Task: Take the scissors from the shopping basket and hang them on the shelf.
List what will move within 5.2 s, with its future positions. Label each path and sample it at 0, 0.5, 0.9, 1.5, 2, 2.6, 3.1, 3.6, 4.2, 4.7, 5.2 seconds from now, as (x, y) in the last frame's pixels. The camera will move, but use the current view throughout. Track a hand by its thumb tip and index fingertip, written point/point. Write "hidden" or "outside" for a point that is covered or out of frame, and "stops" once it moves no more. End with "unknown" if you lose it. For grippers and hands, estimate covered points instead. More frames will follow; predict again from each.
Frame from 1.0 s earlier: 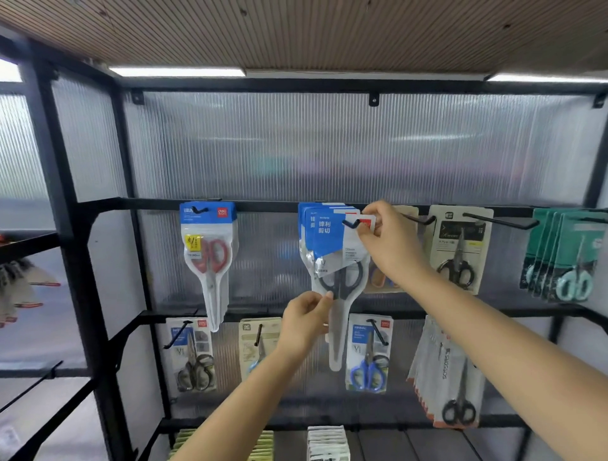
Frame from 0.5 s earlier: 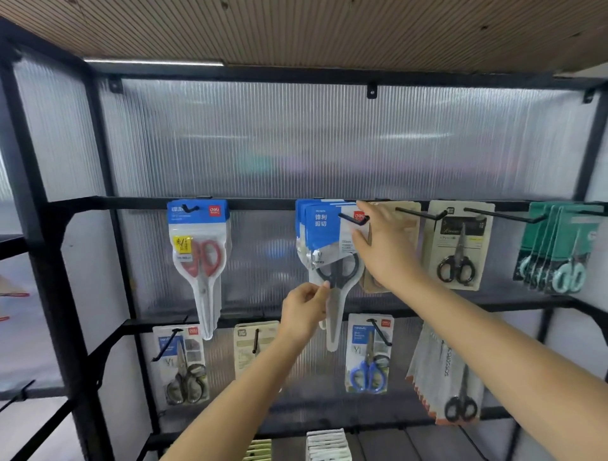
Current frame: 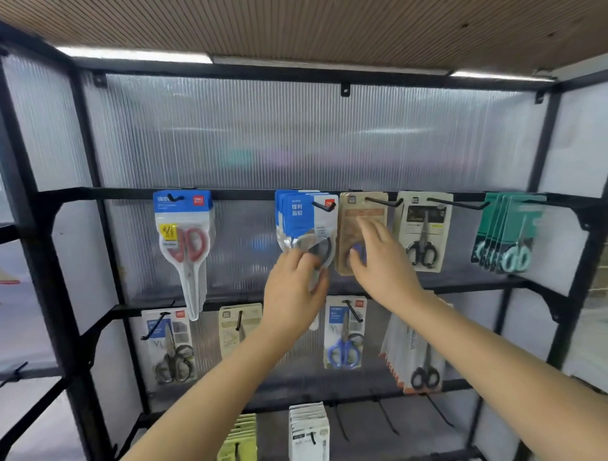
left hand: (323, 269)/(316, 269) (573, 363)/(548, 341) outside outside outside outside outside outside outside outside outside
right hand: (351, 247)/(358, 213) outside outside outside outside outside outside outside outside outside outside

